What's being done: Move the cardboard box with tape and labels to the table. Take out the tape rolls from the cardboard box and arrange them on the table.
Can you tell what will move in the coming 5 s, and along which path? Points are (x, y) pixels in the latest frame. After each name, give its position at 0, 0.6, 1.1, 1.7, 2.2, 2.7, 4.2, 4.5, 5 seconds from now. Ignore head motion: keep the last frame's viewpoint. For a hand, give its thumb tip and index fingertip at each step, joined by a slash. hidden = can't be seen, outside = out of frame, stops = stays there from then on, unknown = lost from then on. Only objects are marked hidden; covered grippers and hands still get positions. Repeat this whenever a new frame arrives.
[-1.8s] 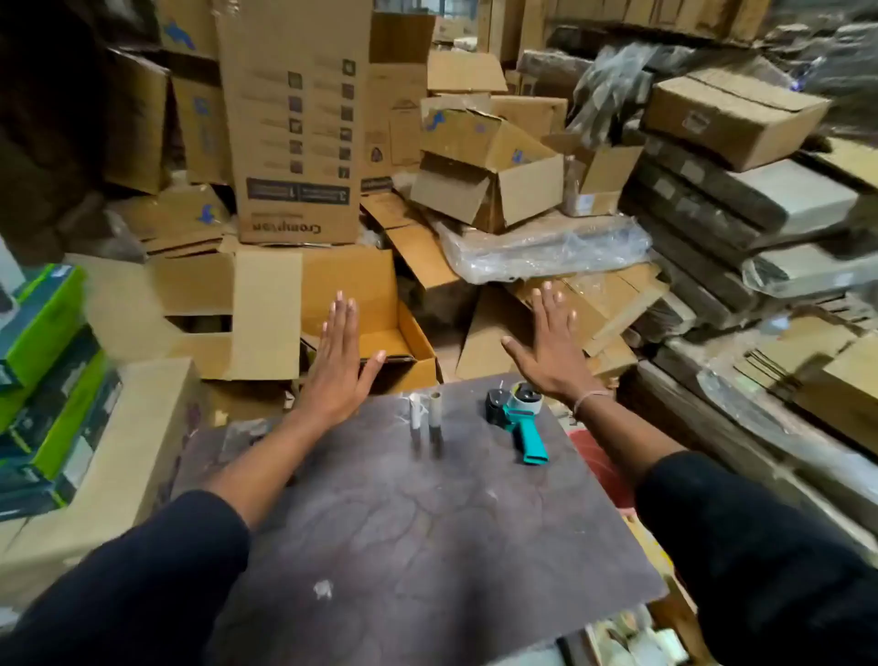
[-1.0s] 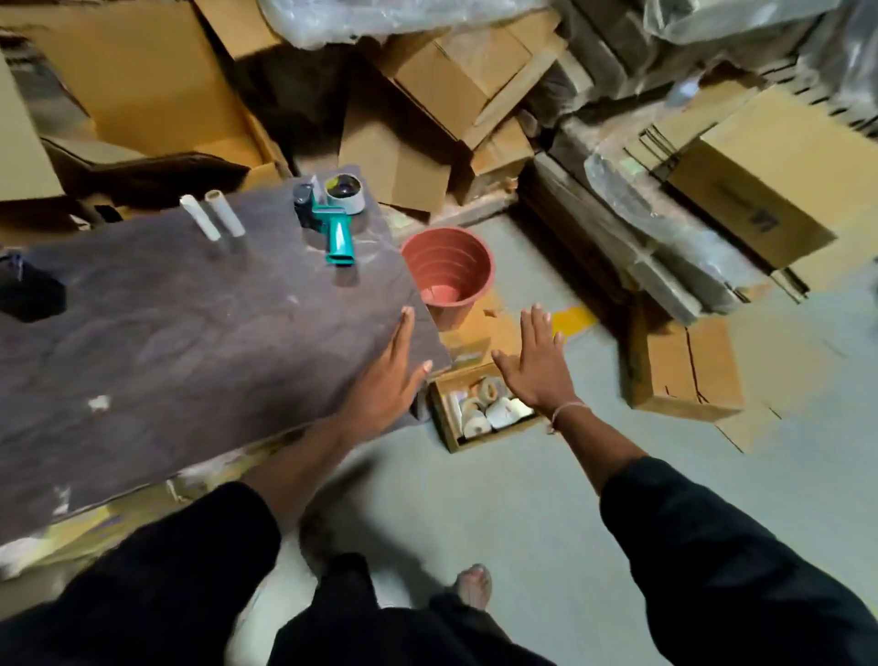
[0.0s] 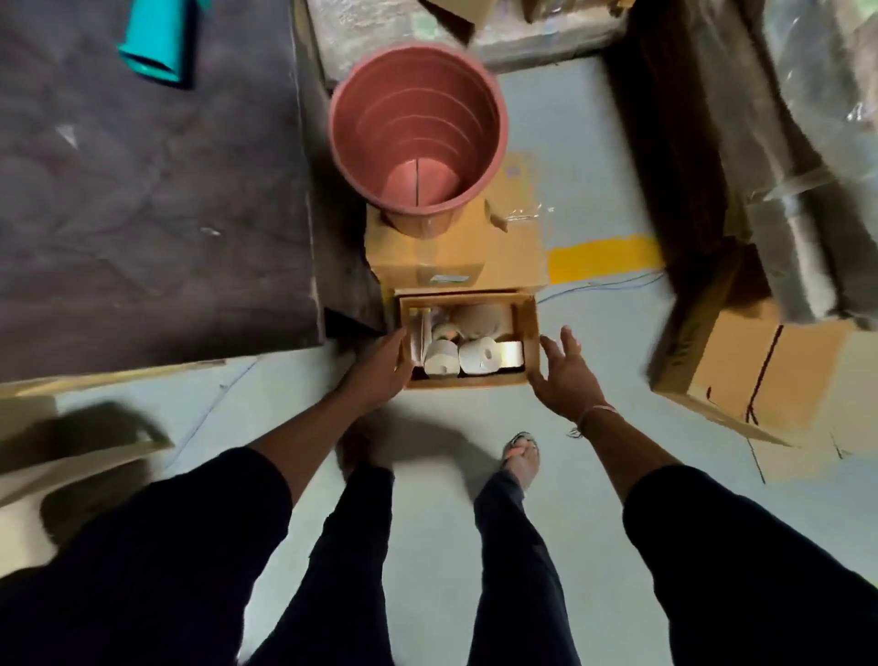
open cardboard box: (469, 339) (470, 340) (478, 346) (571, 347) (521, 361) outside outside outside outside
left hand: (410, 357)/(401, 327) (427, 345)/(421, 323) (420, 341)/(416, 334) (452, 366)/(440, 336) (133, 396)/(108, 254) outside outside outside outside
right hand: (533, 368)/(546, 331) (526, 353)/(527, 327) (540, 352)/(534, 334) (745, 360)/(739, 342) outside (242, 225)/(257, 212) outside outside outside

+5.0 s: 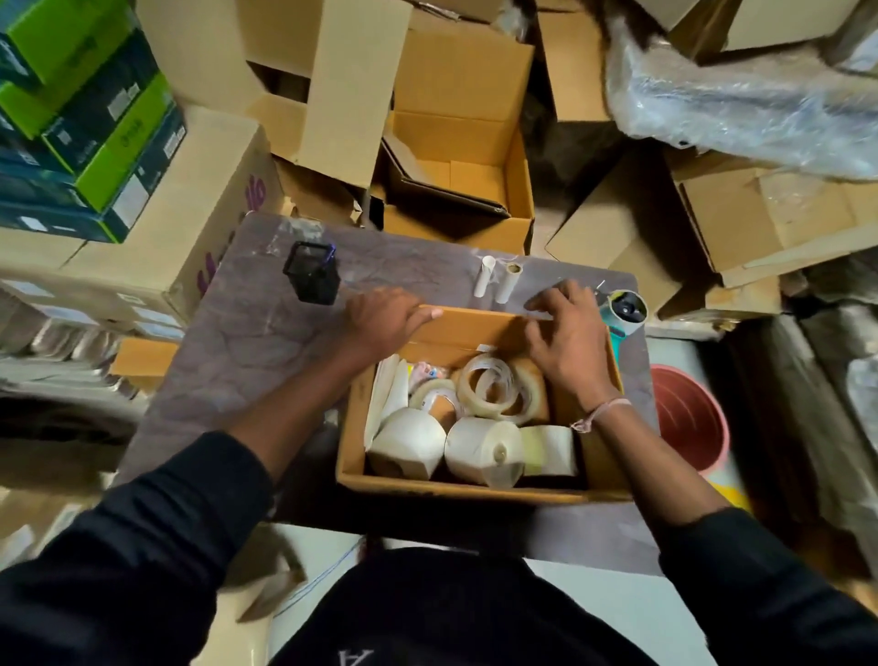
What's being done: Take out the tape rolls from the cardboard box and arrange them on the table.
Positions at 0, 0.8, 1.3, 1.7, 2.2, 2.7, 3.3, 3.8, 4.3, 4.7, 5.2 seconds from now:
open cardboard box: (483, 405) (489, 407) (484, 412) (484, 412) (484, 412) (484, 412) (484, 412) (485, 417) (490, 447) (484, 446) (490, 440)
white label roll: (407, 444) (399, 437) (440, 379) (448, 322) (417, 229) (408, 290) stops
white label roll: (484, 452) (484, 452) (484, 452) (484, 452) (484, 452) (484, 452) (473, 451) (477, 430) (469, 295) (450, 310) (458, 308)
left hand: (432, 307)/(415, 303) (437, 308)/(407, 316) (413, 284)/(418, 288) (443, 387)/(447, 275) (424, 266)/(410, 200) (416, 322)/(393, 269) (427, 302)/(398, 321) (427, 329)/(419, 330) (433, 342)/(424, 341) stops
right hand: (532, 319)/(533, 311) (400, 468)/(427, 434) (455, 383)/(456, 378) (461, 327)/(454, 337) (450, 199)/(457, 243) (486, 311)/(482, 296) (468, 476)/(495, 429) (464, 443)/(484, 419) (442, 301)/(480, 278) (439, 329)/(465, 286) (468, 376)/(467, 377)

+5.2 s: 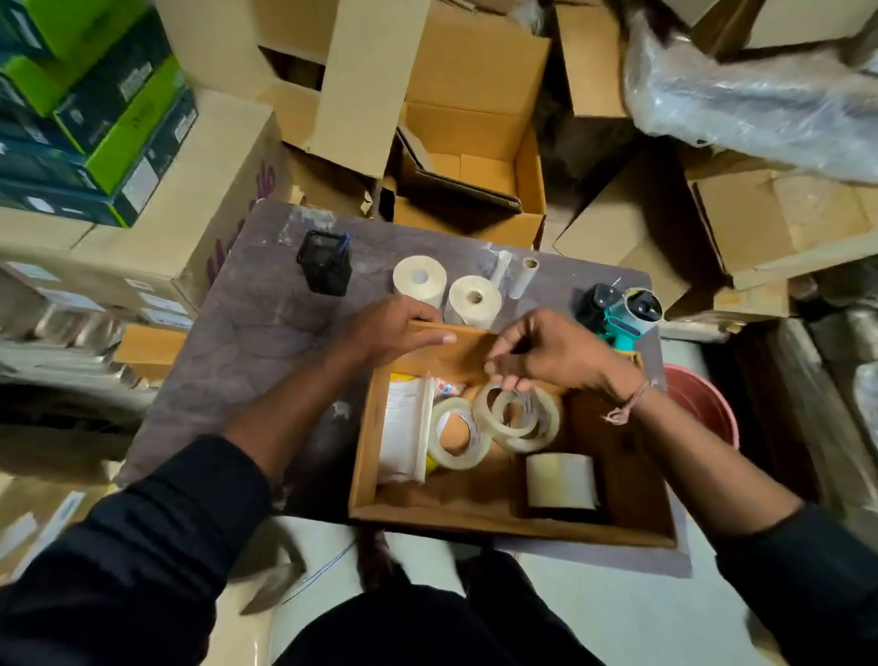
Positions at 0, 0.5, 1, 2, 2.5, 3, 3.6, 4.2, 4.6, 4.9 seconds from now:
yellowish label roll: (561, 482) (555, 491) (549, 472) (529, 312) (537, 317) stops
pair of small white tubes: (513, 273) (513, 273) (513, 273) (513, 273) (513, 273) (511, 271) (676, 290) hidden hidden hidden
left hand: (452, 336)/(440, 336) (451, 338)/(441, 337) (451, 338)/(444, 335) (454, 330)/(444, 335) (455, 329)/(445, 335) (457, 329)/(447, 332) (551, 344)/(502, 358) (559, 341)/(518, 351) (475, 334)/(472, 331) (440, 334)/(447, 322)
right hand: (492, 370)/(490, 371) (564, 500)/(536, 436) (562, 502)/(549, 452) (532, 319)/(543, 315) (539, 293)/(560, 286) (519, 275)/(508, 261) (698, 283)/(708, 274) (711, 328)/(709, 319) (514, 419)/(506, 413) (425, 402)/(434, 403)

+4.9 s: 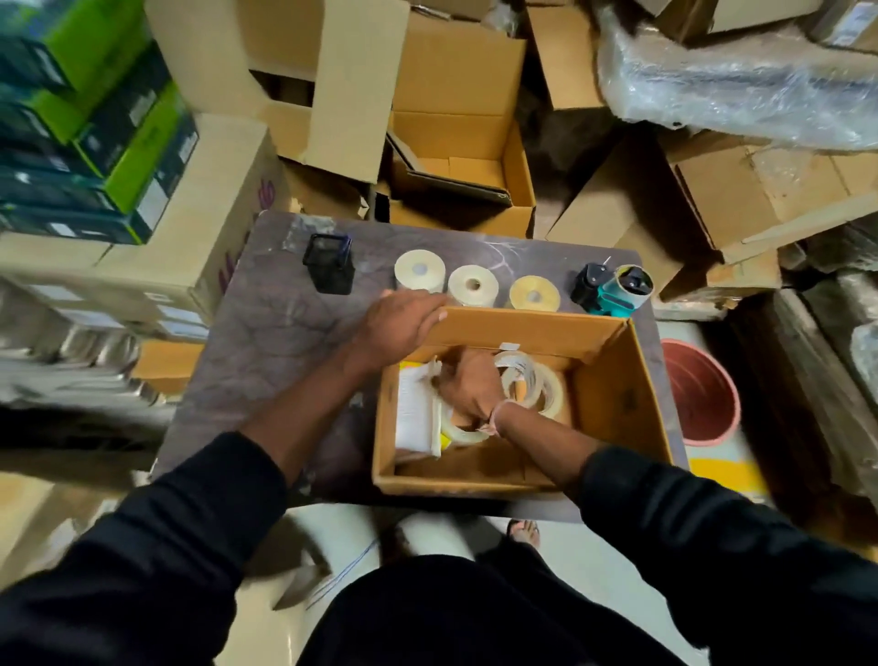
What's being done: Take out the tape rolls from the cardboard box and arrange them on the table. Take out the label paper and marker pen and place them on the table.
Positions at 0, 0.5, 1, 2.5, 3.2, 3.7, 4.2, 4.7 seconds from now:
open cardboard box: (519, 405) (518, 402) (523, 400) (495, 384) stops
stack of white label papers: (417, 411) (412, 410) (447, 394) (387, 264) (278, 297) (222, 408) (211, 415) (218, 410)
left hand: (440, 312)/(446, 302) (441, 309)/(439, 303) (430, 299)/(423, 279) (360, 289)/(347, 278) (287, 327)/(287, 317) (222, 428)/(230, 428) (227, 416)/(238, 430) (363, 305)/(361, 298)
right hand: (431, 378)/(440, 380) (400, 377)/(415, 380) (451, 366)/(450, 357) (413, 285)/(417, 265) (312, 287)/(325, 299) (270, 385)/(274, 380) (283, 386)/(285, 375) (427, 334)/(422, 335)

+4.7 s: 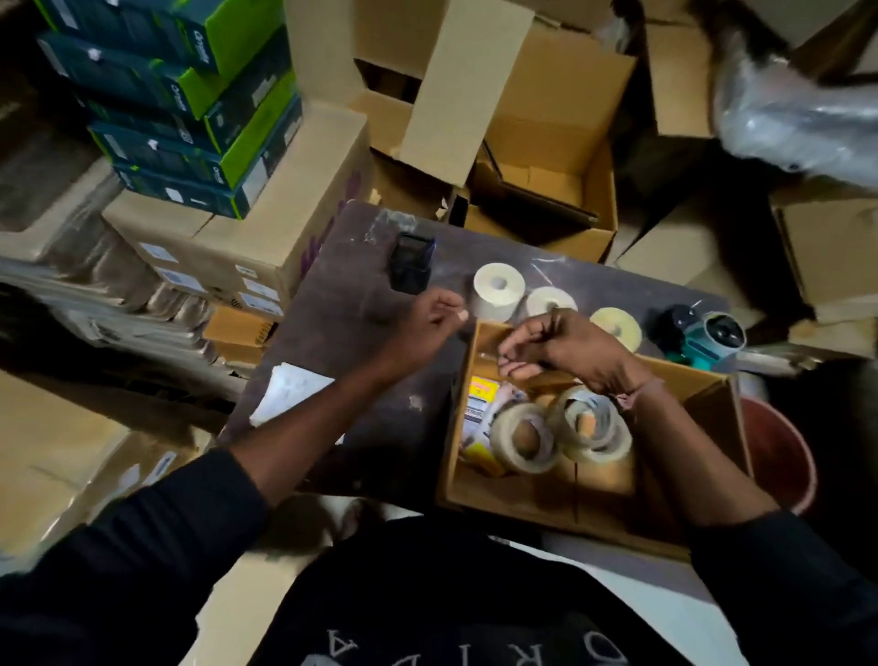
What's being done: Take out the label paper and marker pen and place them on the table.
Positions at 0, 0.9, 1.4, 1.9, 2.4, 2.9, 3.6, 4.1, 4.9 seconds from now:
yellow-topped pen packet: (494, 426) (500, 442) (504, 414) (540, 341) (474, 296) (418, 277) (387, 268) (373, 262) (322, 262)
left hand: (454, 318)/(453, 310) (502, 325)/(498, 326) (504, 313)/(497, 309) (529, 320)/(519, 307) (461, 263)/(461, 264) (399, 255)/(402, 262) (369, 214)/(354, 238) (332, 202)/(342, 229) (288, 242)/(291, 254)
right hand: (517, 360)/(511, 360) (491, 415)/(492, 405) (524, 416)/(517, 404) (525, 363)/(550, 357) (503, 344)/(502, 337) (503, 280)/(504, 246) (445, 310)/(435, 291) (428, 296)/(416, 282) (448, 242)/(448, 234)

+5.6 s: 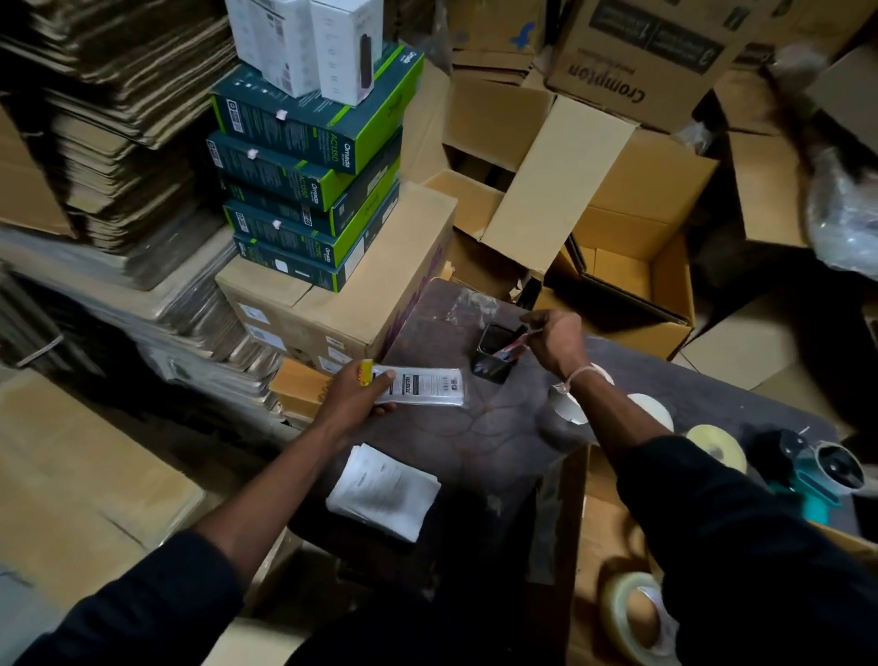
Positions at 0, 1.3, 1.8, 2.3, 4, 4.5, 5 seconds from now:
open cardboard box: (658, 577) (658, 577) (658, 577) (658, 577) (743, 614) (755, 628) (755, 628)
yellow-topped pen packet: (414, 384) (869, 469) outside outside hidden hidden hidden
yellow-topped pen packet: (568, 541) (568, 541) (568, 541) (568, 541) (604, 566) (655, 525) (621, 465)
left hand: (391, 372)/(385, 376) (812, 440)/(771, 421) (829, 513)/(813, 525) (819, 510)/(804, 507) (623, 461)/(617, 445) (631, 488)/(640, 435) (588, 452)/(582, 429)
right hand: (531, 338)/(526, 326) outside outside outside (605, 548)/(602, 559) (662, 502)/(651, 498) (670, 510)/(659, 495)

